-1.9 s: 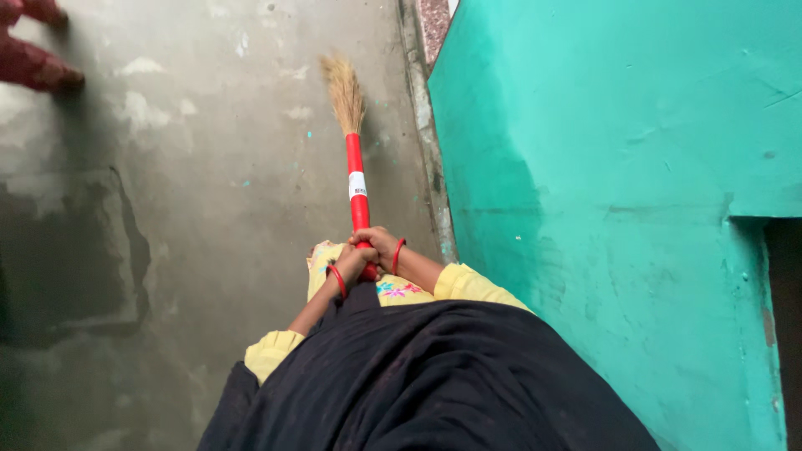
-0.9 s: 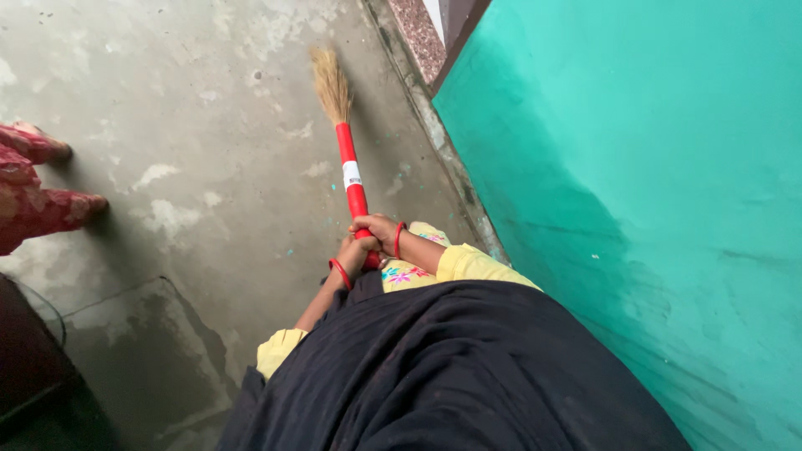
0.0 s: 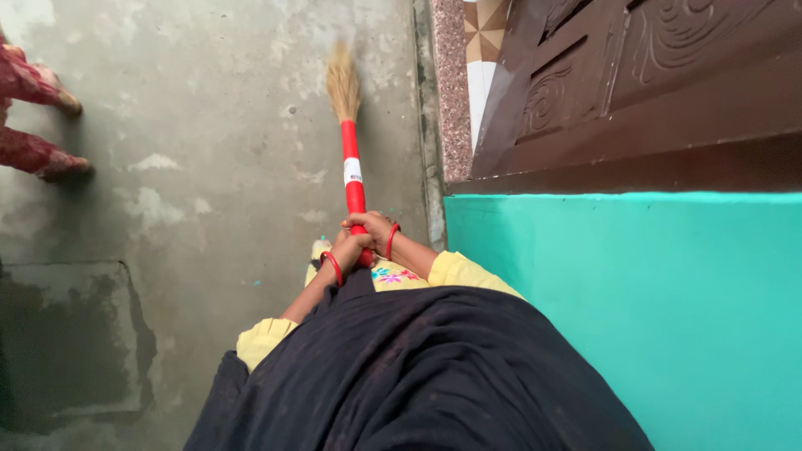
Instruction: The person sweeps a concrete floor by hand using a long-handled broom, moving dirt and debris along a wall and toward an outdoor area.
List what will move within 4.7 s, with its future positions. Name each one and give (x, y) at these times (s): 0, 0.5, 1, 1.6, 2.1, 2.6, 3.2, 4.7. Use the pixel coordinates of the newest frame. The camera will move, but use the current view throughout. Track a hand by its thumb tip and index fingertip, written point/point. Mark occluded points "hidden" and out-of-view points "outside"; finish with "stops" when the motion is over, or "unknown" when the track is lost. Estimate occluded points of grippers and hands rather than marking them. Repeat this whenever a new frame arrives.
grass broom with red handle: (351, 148) (398, 117) (339, 9) outside outside outside outside outside
left hand: (370, 242)/(372, 241) (381, 193)/(383, 191) (353, 116)/(356, 118) (352, 22)/(353, 22) outside outside outside outside
right hand: (348, 221)/(347, 224) (364, 172)/(364, 178) (331, 83)/(333, 84) (328, 10)/(334, 20) outside outside outside outside

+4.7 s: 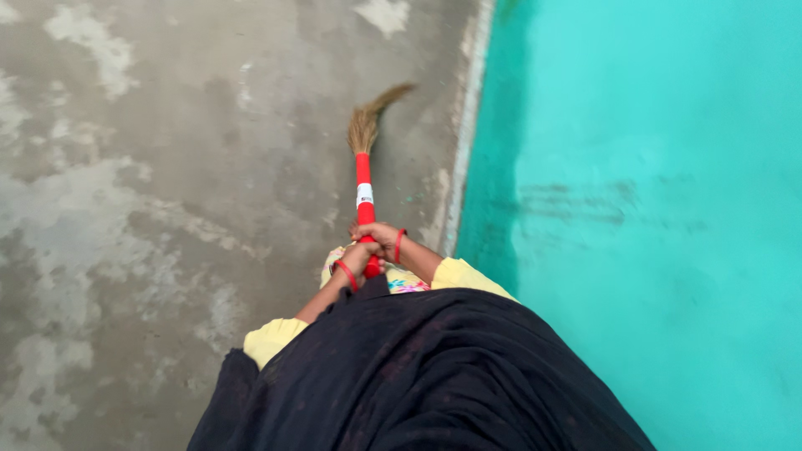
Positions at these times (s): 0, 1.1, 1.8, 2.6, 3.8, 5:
grass broom with red handle: (363, 169) (383, 10) outside outside outside outside
left hand: (381, 249)/(381, 248) (407, 89)/(407, 90) (466, 28)/(464, 29) outside outside outside
right hand: (358, 235)/(357, 235) (382, 79)/(383, 80) (449, 8)/(444, 13) outside outside outside

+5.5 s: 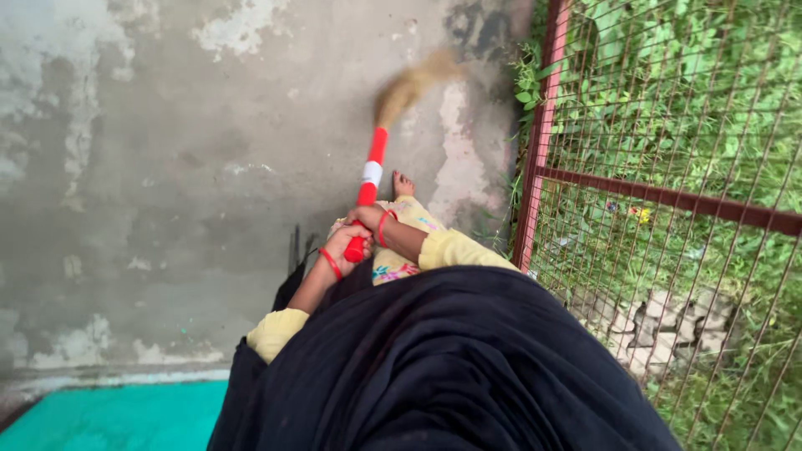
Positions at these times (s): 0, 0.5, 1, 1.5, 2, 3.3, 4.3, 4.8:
grass broom with red handle: (377, 149) (312, 112) (288, 201) (136, 282) (184, 306) outside outside outside
left hand: (368, 234)/(366, 233) (373, 214)/(374, 214) (326, 269)/(327, 268) (235, 317)/(236, 316) (230, 343)/(235, 345) (0, 394)/(7, 391) outside outside
right hand: (348, 217)/(349, 216) (342, 202)/(344, 200) (310, 264)/(313, 265) (211, 316)/(216, 314) (229, 338)/(236, 338) (20, 390)/(31, 385) outside outside

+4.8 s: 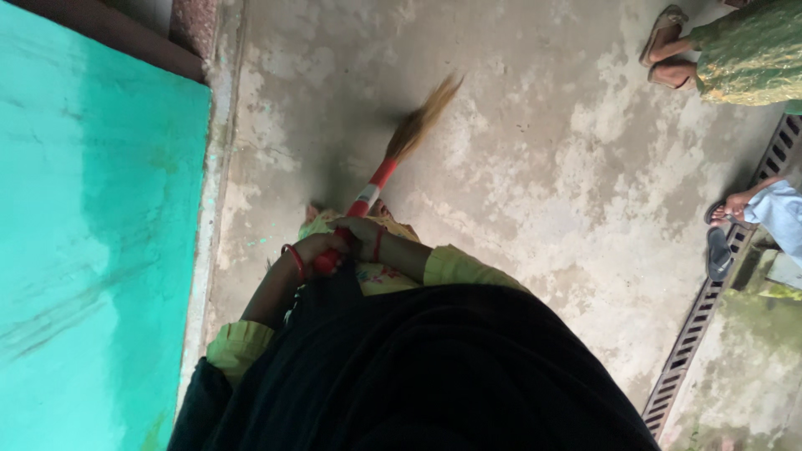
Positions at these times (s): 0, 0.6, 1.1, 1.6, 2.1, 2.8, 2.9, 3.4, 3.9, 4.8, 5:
grass broom with red handle: (383, 173) outside outside outside outside outside outside outside outside outside outside
left hand: (346, 248)/(346, 249) (308, 90)/(311, 91) (282, 67)/(288, 73) (321, 8)/(325, 17) outside outside outside outside outside outside outside
right hand: (332, 221)/(329, 226) (288, 66)/(287, 73) (266, 52)/(272, 59) outside outside outside outside outside outside outside outside

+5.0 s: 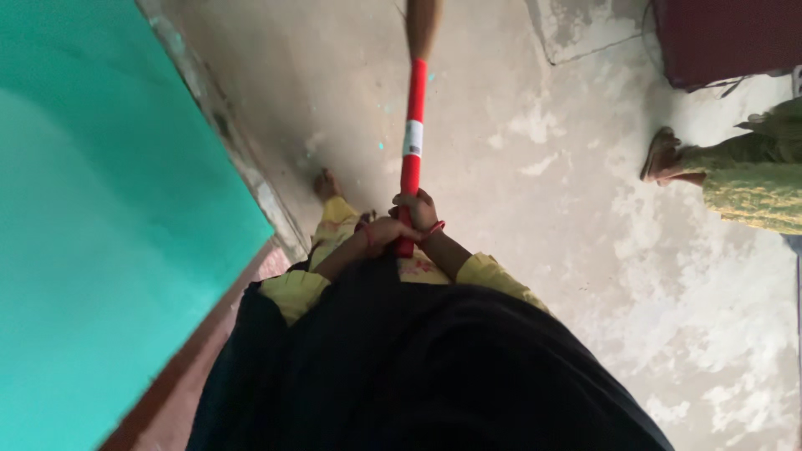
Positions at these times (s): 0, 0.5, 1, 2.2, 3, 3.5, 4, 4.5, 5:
grass broom with red handle: (416, 105) (387, 149) (291, 33) (259, 15) outside outside outside outside outside
left hand: (424, 232)/(422, 222) (357, 214)/(364, 215) (311, 148)/(313, 143) (347, 81)/(349, 80) outside outside outside outside outside
right hand: (398, 197)/(399, 191) (348, 188)/(348, 192) (286, 117)/(290, 123) (310, 81)/(314, 84) outside outside outside outside outside

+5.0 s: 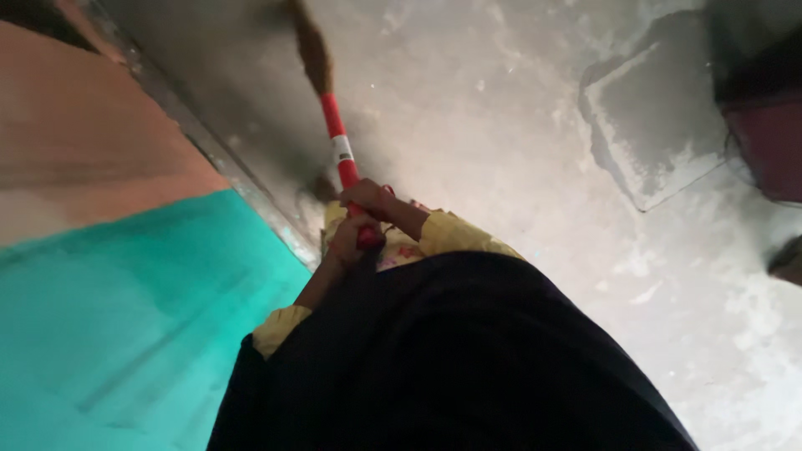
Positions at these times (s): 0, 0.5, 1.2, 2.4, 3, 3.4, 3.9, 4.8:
grass broom with red handle: (335, 123) (308, 86) (173, 48) outside outside outside outside outside
left hand: (376, 240)/(375, 234) (319, 179)/(321, 179) (234, 106)/(241, 101) outside outside outside outside outside
right hand: (340, 199)/(348, 203) (297, 153)/(305, 158) (209, 107)/(219, 112) outside outside outside outside outside

